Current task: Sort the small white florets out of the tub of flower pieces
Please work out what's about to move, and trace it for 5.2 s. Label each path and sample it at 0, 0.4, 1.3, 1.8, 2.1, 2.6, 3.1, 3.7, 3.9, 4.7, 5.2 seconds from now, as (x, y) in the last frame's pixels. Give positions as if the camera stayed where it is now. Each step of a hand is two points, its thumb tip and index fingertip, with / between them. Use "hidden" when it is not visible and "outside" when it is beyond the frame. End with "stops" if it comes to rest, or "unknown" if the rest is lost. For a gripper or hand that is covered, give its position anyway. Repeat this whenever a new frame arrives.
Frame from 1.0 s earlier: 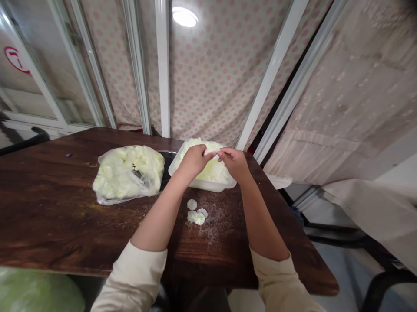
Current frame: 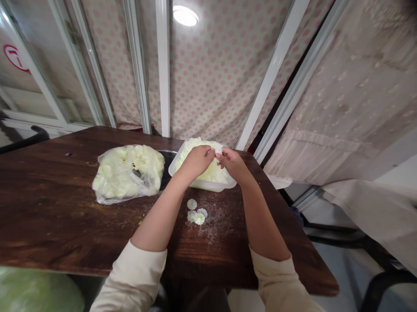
left hand: (214, 151)/(210, 160) (217, 152)/(212, 161) (217, 154)/(212, 161) (215, 154)/(209, 162) (212, 154)/(208, 162) (211, 152)/(207, 161) (213, 156)/(210, 163) (212, 154)/(211, 161) (213, 154)/(213, 161) (216, 154)/(214, 162) (222, 151)/(213, 163)
right hand: (216, 154)/(218, 159) (218, 153)/(222, 159) (219, 150)/(222, 161) (217, 156)/(227, 161) (219, 155)/(233, 161) (219, 154)/(220, 157) (218, 152)/(219, 155) (212, 154)/(215, 157) (214, 153)/(216, 158) (220, 150)/(221, 160) (223, 148)/(225, 159)

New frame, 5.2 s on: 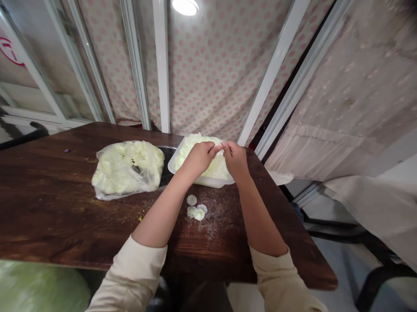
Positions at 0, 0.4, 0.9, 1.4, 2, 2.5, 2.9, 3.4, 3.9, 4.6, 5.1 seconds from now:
white petal stack: (220, 147) (217, 146) (220, 148) (216, 150) (216, 153) (214, 152) (209, 153) (213, 157) (218, 146) (213, 147) (213, 149)
left hand: (222, 146)/(213, 158) (218, 149)/(215, 156) (223, 148)/(213, 159) (216, 149)/(212, 160) (212, 151)/(214, 158) (211, 152)/(207, 161) (210, 156)/(208, 159) (211, 159)/(208, 162) (221, 148)/(218, 151) (214, 149)/(211, 147) (211, 150)/(210, 152)
right hand: (223, 143)/(225, 154) (219, 143)/(221, 151) (223, 143)/(225, 152) (217, 146)/(215, 151) (221, 148)/(221, 151) (224, 147)/(225, 151) (222, 148)/(224, 153) (223, 148)/(225, 154) (220, 145)/(222, 153) (216, 148)/(213, 149) (215, 150)/(219, 154)

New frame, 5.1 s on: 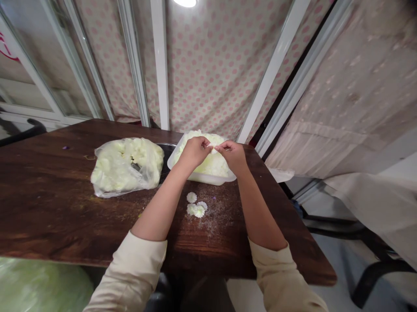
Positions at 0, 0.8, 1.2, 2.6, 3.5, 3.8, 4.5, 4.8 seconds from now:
white petal stack: (212, 146) (215, 149) (211, 151) (203, 153) (209, 153) (208, 152) hidden hidden
left hand: (211, 148)/(210, 150) (212, 148)/(213, 150) (206, 147)/(207, 149) (199, 155)/(198, 156) (206, 156)/(206, 160) (208, 156)/(209, 151) (207, 150)/(205, 146) (202, 148)/(199, 142)
right hand: (215, 147)/(218, 151) (217, 150)/(218, 155) (214, 149)/(225, 157) (215, 150)/(217, 149) (209, 152)/(214, 158) (209, 151)/(218, 157) (226, 142)/(230, 154) (231, 140)/(227, 149)

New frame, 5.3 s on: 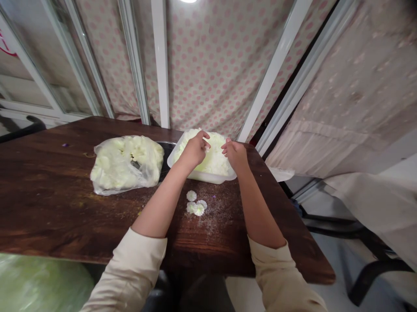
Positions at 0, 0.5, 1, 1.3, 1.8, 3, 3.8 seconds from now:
flat round white floret: (192, 196) (192, 196) (192, 196) (192, 196) (192, 196) (214, 150) hidden
left hand: (202, 150)/(209, 139) (205, 142)/(210, 137) (207, 139)/(211, 131) (212, 149)/(206, 143) (203, 134)/(200, 131) (211, 147)/(212, 150) (197, 144)/(200, 137)
right hand: (227, 138)/(222, 149) (216, 147)/(218, 152) (226, 141)/(229, 151) (218, 146)/(221, 150) (192, 197)/(191, 191) (217, 150)/(219, 143) (225, 148)/(227, 145)

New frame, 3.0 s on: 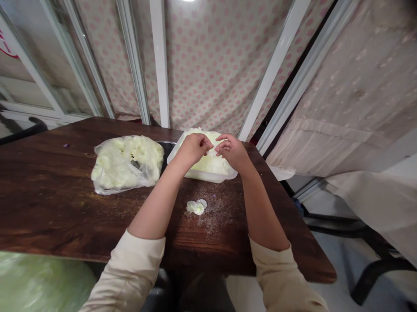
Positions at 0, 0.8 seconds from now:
left hand: (210, 146)/(210, 149) (196, 143)/(198, 136)
right hand: (215, 149)/(217, 142) (223, 147)/(226, 144)

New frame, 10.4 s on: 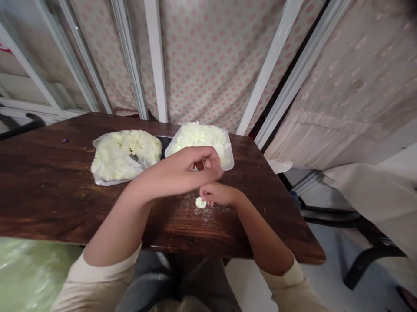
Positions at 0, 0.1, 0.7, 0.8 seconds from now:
thick yellowish-white floret: (201, 202) (202, 192) (202, 171) (202, 171)
left hand: (219, 174)/(218, 176) (214, 171)/(213, 174) (202, 174)/(203, 172) (201, 174)/(202, 173)
right hand: (203, 198)/(206, 199) (205, 190)/(206, 192) (208, 172)/(205, 172) (208, 172)/(205, 172)

